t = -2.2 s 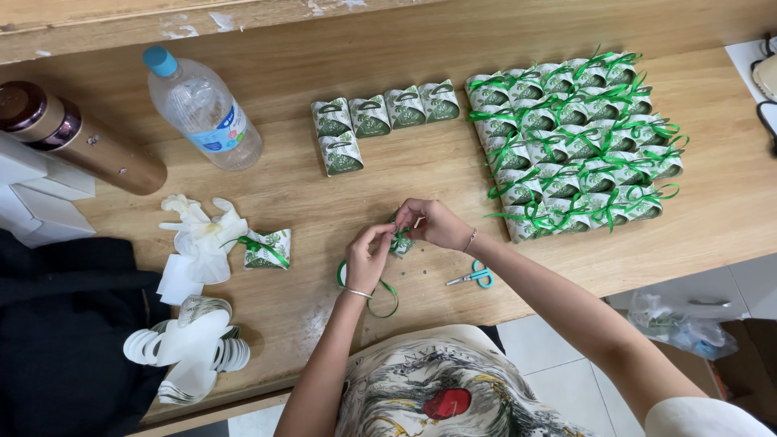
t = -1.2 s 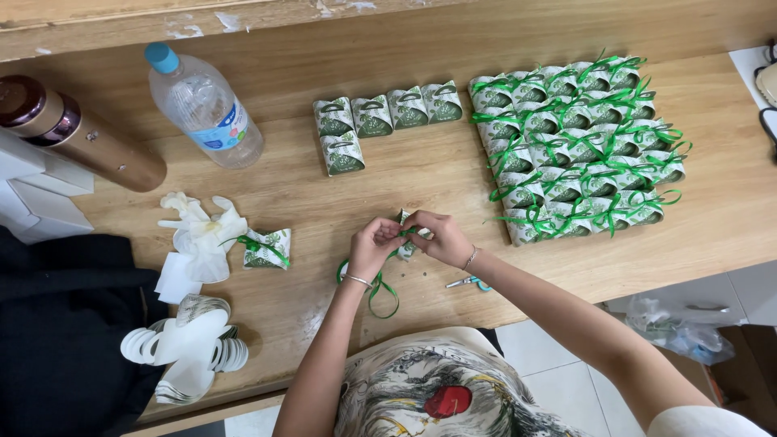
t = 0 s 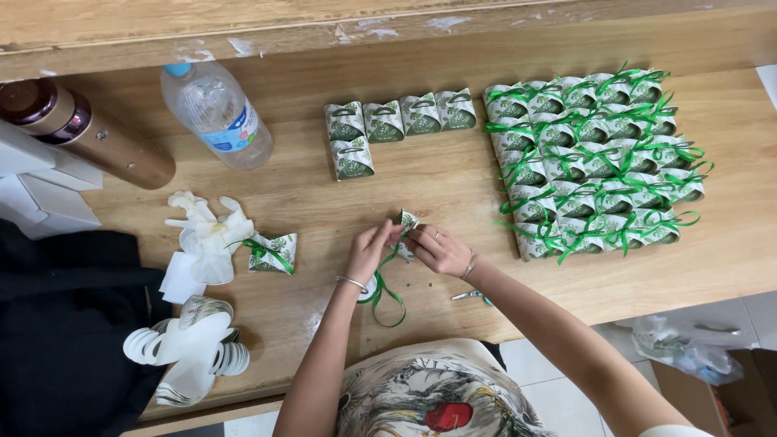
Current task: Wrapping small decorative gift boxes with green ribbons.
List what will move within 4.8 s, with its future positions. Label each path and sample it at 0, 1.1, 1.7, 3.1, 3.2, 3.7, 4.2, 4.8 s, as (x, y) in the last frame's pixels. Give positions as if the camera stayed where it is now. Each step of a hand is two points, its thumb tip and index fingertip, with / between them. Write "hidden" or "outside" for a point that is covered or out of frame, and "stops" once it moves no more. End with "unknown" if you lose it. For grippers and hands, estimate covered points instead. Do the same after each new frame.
left hand: (389, 225)/(401, 228) (398, 238)/(404, 228) (402, 237)/(400, 230) (383, 245)/(382, 243) (386, 242)/(385, 239) (380, 229)/(381, 235) (378, 228)/(374, 235) (384, 233)/(381, 230)
right hand: (419, 251)/(409, 239) (413, 246)/(406, 237) (422, 246)/(413, 235) (428, 229)/(427, 226) (423, 230)/(422, 226) (422, 234)/(423, 232) (426, 225)/(428, 230) (418, 239)/(422, 222)

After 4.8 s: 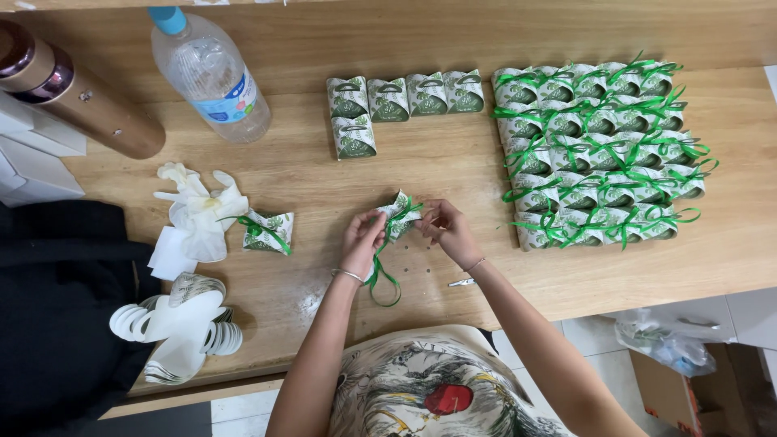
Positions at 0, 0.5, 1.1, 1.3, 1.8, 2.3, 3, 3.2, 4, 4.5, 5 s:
left hand: (382, 218)/(379, 215) (391, 228)/(381, 218) (385, 227)/(381, 227) (374, 214)/(376, 220) (369, 208)/(371, 207) (364, 208)/(367, 204) (387, 219)/(361, 199) (397, 216)/(394, 201) (394, 204)/(384, 197) (391, 236)/(387, 235) (393, 221)/(362, 211)
right hand: (417, 226)/(422, 208) (406, 222)/(404, 216) (421, 205)/(423, 200) (414, 210)/(421, 216) (415, 206)/(412, 207) (420, 198)/(416, 199) (424, 216)/(422, 195) (417, 213)/(418, 196) (416, 220)/(423, 207) (413, 203)/(398, 179) (426, 200)/(426, 192)

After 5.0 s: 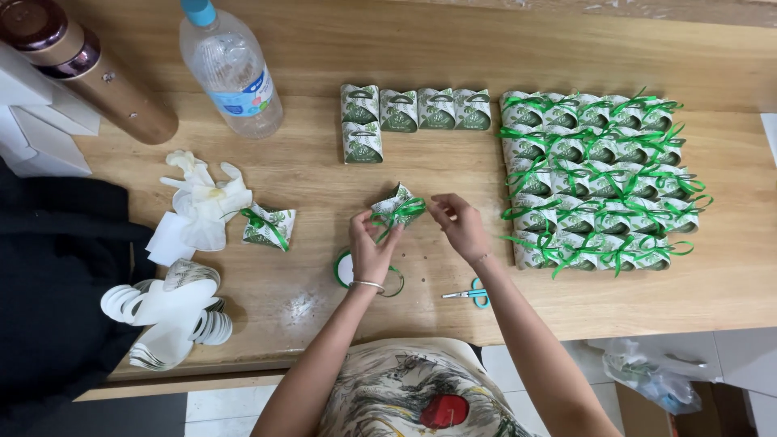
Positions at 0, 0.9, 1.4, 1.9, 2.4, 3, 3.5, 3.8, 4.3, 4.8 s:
green and white gift box: (397, 210) (386, 211) (392, 207) (393, 206) (385, 208) (383, 207) (384, 207) (383, 207) (377, 206) (377, 206)
left hand: (400, 224)/(370, 212) (388, 227)/(368, 199) (386, 230)/(374, 199) (398, 219)/(386, 208) (374, 188)/(373, 183) (358, 199)/(368, 197) (366, 208)/(366, 195) (361, 210)/(363, 202) (386, 231)/(372, 225) (374, 233)/(380, 232)
right hand: (434, 208)/(434, 201) (403, 204)/(397, 195) (415, 200)/(415, 194) (397, 192)/(404, 192) (397, 181)/(396, 187) (377, 183)/(385, 188) (378, 183)/(376, 185) (385, 177)/(383, 180) (471, 276)/(467, 271) (472, 301)/(481, 292)

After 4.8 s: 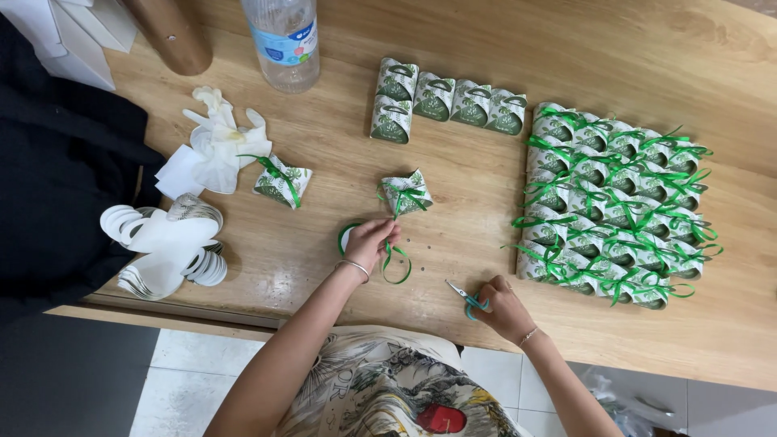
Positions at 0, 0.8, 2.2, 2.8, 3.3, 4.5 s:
small teal scissors: (470, 300) (439, 234) (415, 216) (439, 258) stops
left hand: (390, 223)/(396, 223) (395, 226)/(404, 222) (389, 237)/(373, 232) (396, 220)/(375, 205) (405, 205)/(389, 192) (412, 195)/(414, 181)
right hand: (473, 311)/(483, 304) (444, 251)/(455, 239) (423, 226)/(437, 212) (449, 264)/(450, 247) (438, 215)/(441, 209) (419, 190)/(421, 167)

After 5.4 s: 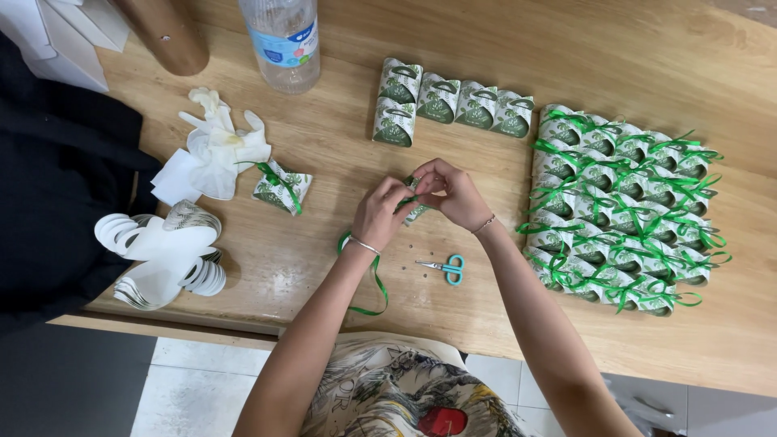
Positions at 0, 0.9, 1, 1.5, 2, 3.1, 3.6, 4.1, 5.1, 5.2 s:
green and white gift box: (413, 200) (411, 200) (411, 200) (410, 203) (403, 198) (550, 240) (590, 266) (659, 290) (672, 322) (677, 330)
left hand: (417, 203)/(411, 196) (403, 191)/(401, 187) (402, 192)/(399, 188) (403, 195)/(400, 190) (401, 214)/(391, 180) (574, 217)/(565, 212) (614, 233)/(599, 236) (680, 265)/(666, 260) (694, 310)/(679, 303) (701, 325)/(694, 312)
right hand: (420, 202)/(416, 178) (419, 195)/(423, 168) (418, 196)/(424, 167) (420, 201)/(427, 172) (421, 193)/(416, 180) (574, 229)/(571, 222) (611, 245)/(611, 244) (687, 274)/(687, 273) (706, 316)/(708, 312) (706, 322)/(708, 318)

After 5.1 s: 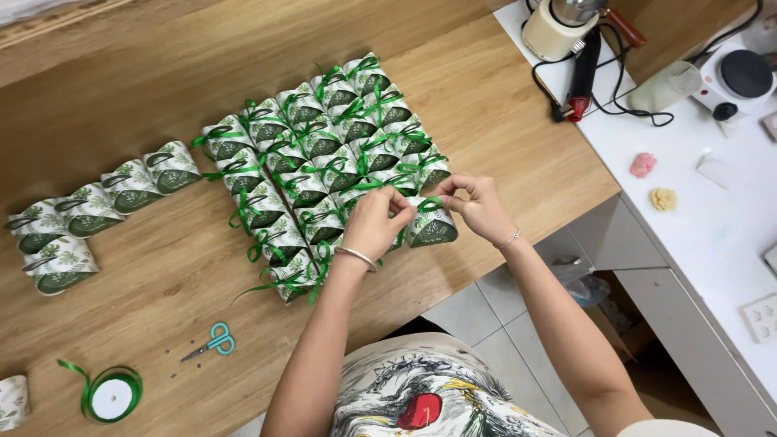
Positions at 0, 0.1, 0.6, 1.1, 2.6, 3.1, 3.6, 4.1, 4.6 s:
green and white gift box: (430, 222) (441, 224) (451, 222) (441, 207) (437, 218) stops
green and white gift box: (61, 265) (61, 265) (61, 265) (61, 265) (103, 254) (135, 264) (162, 283) stops
small teal scissors: (211, 345) (211, 345) (211, 345) (211, 345) (211, 345) (211, 345) (237, 325) (240, 320) (254, 320)
green ribbon spool: (112, 397) (112, 397) (112, 397) (112, 397) (112, 397) (112, 397) (112, 397) (127, 377) (107, 391)
left hand: (413, 210)/(404, 211) (426, 218)/(416, 211) (440, 219)/(434, 220) (363, 305)/(358, 304) (112, 276)/(93, 259) (120, 260)/(115, 259) (122, 307)/(100, 291) (119, 358)/(119, 364) (129, 341)/(126, 339)
right hand: (441, 200)/(440, 196) (452, 203)/(450, 198) (462, 211)/(464, 210) (448, 189)/(448, 187) unknown

